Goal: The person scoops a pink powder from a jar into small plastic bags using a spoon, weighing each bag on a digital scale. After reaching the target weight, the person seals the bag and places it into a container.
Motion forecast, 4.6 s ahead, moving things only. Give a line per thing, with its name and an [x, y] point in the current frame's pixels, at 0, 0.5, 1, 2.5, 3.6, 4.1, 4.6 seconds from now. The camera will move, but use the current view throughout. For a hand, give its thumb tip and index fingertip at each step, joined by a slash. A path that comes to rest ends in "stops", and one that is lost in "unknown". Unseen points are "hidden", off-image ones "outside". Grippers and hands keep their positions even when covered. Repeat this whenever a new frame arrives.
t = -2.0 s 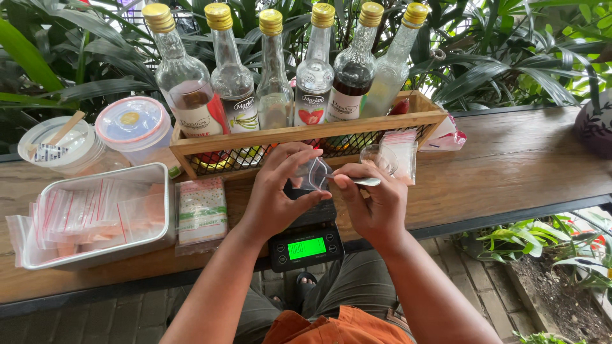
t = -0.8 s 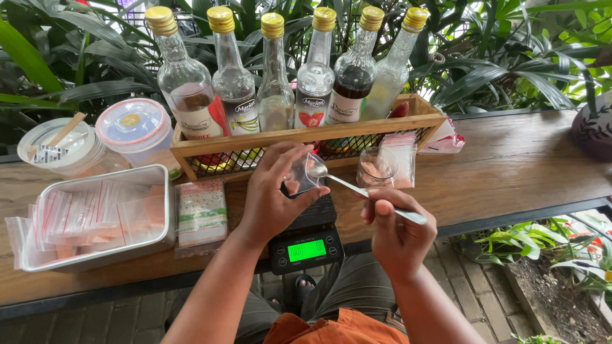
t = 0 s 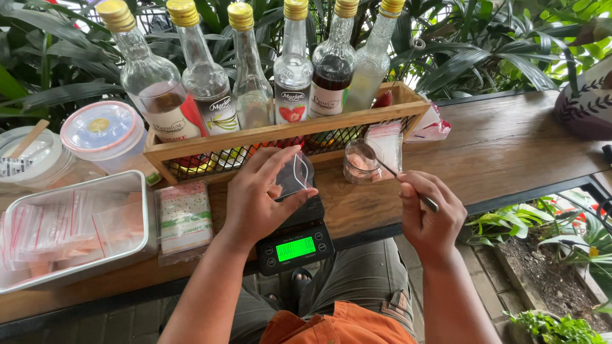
left hand: [314, 192]/[299, 146] [313, 192]/[299, 147] [315, 194]/[300, 149] [262, 156]/[255, 183] [261, 155]/[254, 177] [276, 166]/[270, 167] [279, 176]/[277, 173]
right hand: [406, 184]/[400, 178] [416, 167]/[405, 164] [407, 182]/[416, 178] [327, 175]/[326, 187] [320, 174]/[320, 168] [316, 176]/[319, 176] [314, 178]/[317, 177]

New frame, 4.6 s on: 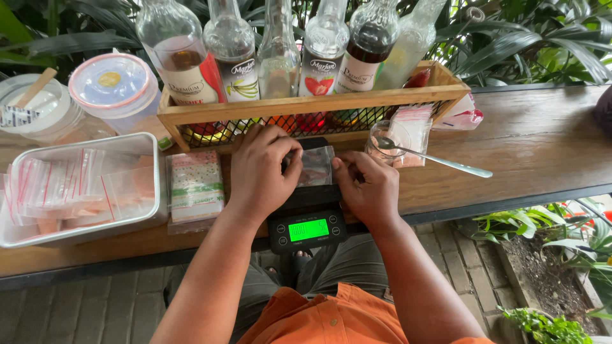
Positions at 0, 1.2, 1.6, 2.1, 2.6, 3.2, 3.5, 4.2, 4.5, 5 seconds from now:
small zip bag of pink powder: [313, 166] [321, 140] [316, 150] [308, 158] [312, 169] [310, 169] [302, 163] [312, 163] [308, 169] [311, 169]
left hand: [298, 154]/[297, 151] [298, 145]/[305, 137] [306, 177]/[312, 148] [311, 174]/[317, 163] [315, 176]/[318, 163] [315, 182]/[312, 163] [302, 164]/[305, 161] [307, 172]/[313, 170] [309, 165]/[308, 153] [312, 168]/[314, 162]
right hand: [335, 160]/[338, 158] [333, 167]/[334, 167] [333, 171]/[334, 177] [329, 176]/[331, 174] [325, 177]/[328, 166] [326, 152]/[321, 158] [315, 164]/[318, 164] [321, 159]/[322, 156] [314, 167]/[318, 163] [323, 160]/[323, 157]

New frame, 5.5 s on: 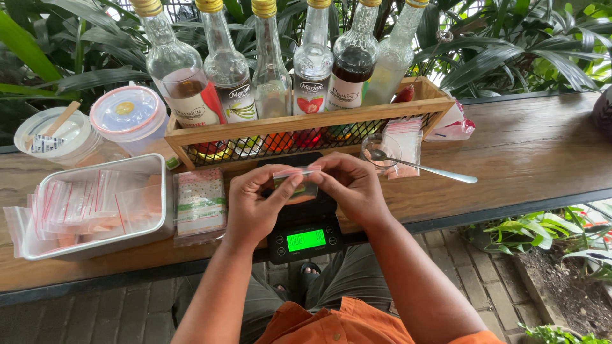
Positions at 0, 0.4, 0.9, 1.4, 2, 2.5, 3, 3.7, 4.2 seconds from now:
small zip bag of pink powder: [296, 185] [295, 189] [290, 190] [302, 186] [303, 176] [398, 208] [413, 161] [402, 159] [402, 159]
left hand: [307, 180]/[305, 175] [308, 182]/[303, 175] [304, 181]/[302, 177] [292, 178]/[291, 176] [285, 169]/[284, 166] [246, 168]/[266, 151] [251, 167]/[270, 155] [288, 181]/[294, 179] [292, 189]/[293, 188]
right hand: [311, 176]/[312, 170] [308, 176]/[312, 177] [307, 178]/[312, 179] [319, 168]/[321, 174] [307, 181]/[312, 175] [411, 212]/[408, 212] [414, 164]/[423, 161] [392, 187]/[396, 200] [328, 187]/[332, 193]

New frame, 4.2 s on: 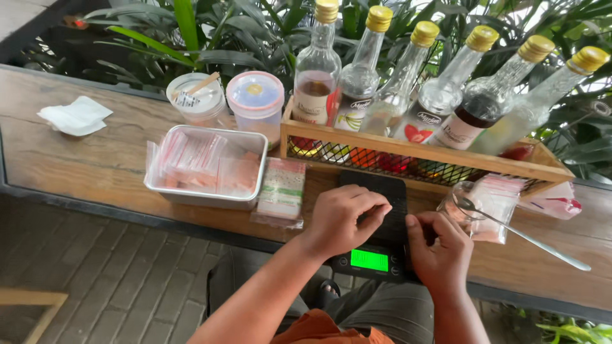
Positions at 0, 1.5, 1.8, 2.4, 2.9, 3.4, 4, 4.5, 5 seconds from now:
small zip bag of pink powder: hidden [223, 147] [297, 143] [385, 189] [378, 209] [380, 195] [380, 196] [380, 195] [378, 200]
left hand: [388, 208]/[387, 208] [217, 153]/[214, 150] [275, 134]/[281, 126] [373, 203]/[374, 190] [370, 199]/[373, 202] [367, 191]/[367, 171] [353, 179]/[341, 199] [372, 192]/[373, 177] [370, 208]/[374, 183]
right hand: [413, 217]/[413, 225] [233, 146]/[224, 143] [314, 131]/[306, 120] [400, 182]/[404, 167] [392, 206]/[393, 204] [395, 200]/[399, 187] [407, 201]/[414, 220] [393, 201]/[407, 187] [388, 211]/[391, 197]

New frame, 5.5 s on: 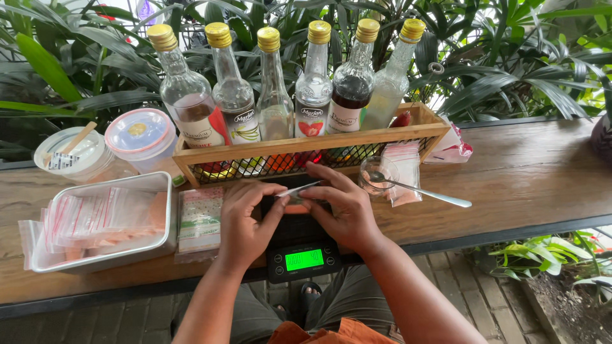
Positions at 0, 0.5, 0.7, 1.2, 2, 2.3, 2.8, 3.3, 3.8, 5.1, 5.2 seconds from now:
small zip bag of pink powder: [296, 199] [293, 200] [285, 201] [278, 195] [285, 206] [282, 207] [285, 204] [284, 202] [288, 205] [291, 202] [292, 209]
left hand: [289, 195]/[286, 191] [279, 197]/[284, 191] [272, 194]/[275, 191] [256, 191]/[253, 193] [288, 213]/[293, 229] [285, 213]/[288, 231] [288, 209]/[286, 226] [287, 209]/[284, 221] [283, 212]/[281, 226] [307, 208]/[299, 174] [307, 205]/[304, 175]
right hand: [304, 200]/[302, 195] [304, 191]/[302, 190] [297, 197]/[295, 197] [291, 193]/[292, 192] [293, 216]/[305, 220] [290, 210]/[304, 220] [294, 213]/[302, 218] [294, 211]/[297, 216] [299, 197]/[307, 204] [295, 197]/[298, 200] [294, 202]/[298, 201]

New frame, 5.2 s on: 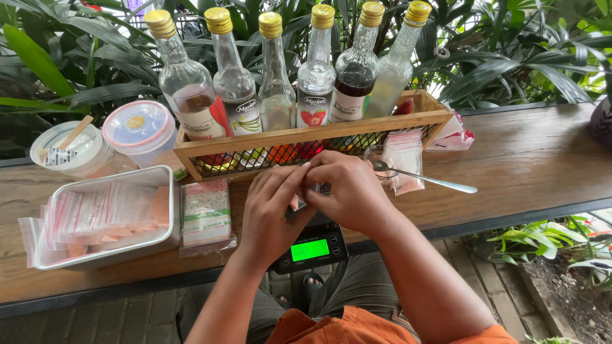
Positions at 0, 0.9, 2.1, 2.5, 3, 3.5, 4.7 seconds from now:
long metal spoon: [422, 177] [422, 177] [442, 173] [385, 197] [336, 196] [329, 200] [347, 197]
small zip bag of pink powder: [297, 199] [285, 187] [289, 191] [300, 194] [303, 195] [300, 195] [289, 190]
left hand: [313, 195]/[310, 164] [304, 199]/[284, 170] [314, 202]/[273, 161] [322, 205]/[272, 162] [325, 207]/[278, 158] [320, 206]/[282, 160] [317, 197]/[259, 153]
right hand: [300, 192]/[303, 191] [401, 207]/[398, 200] [459, 178]/[445, 171] [395, 199]/[380, 198] [323, 194]/[317, 194] [315, 195]/[307, 196] [357, 199]/[344, 197]

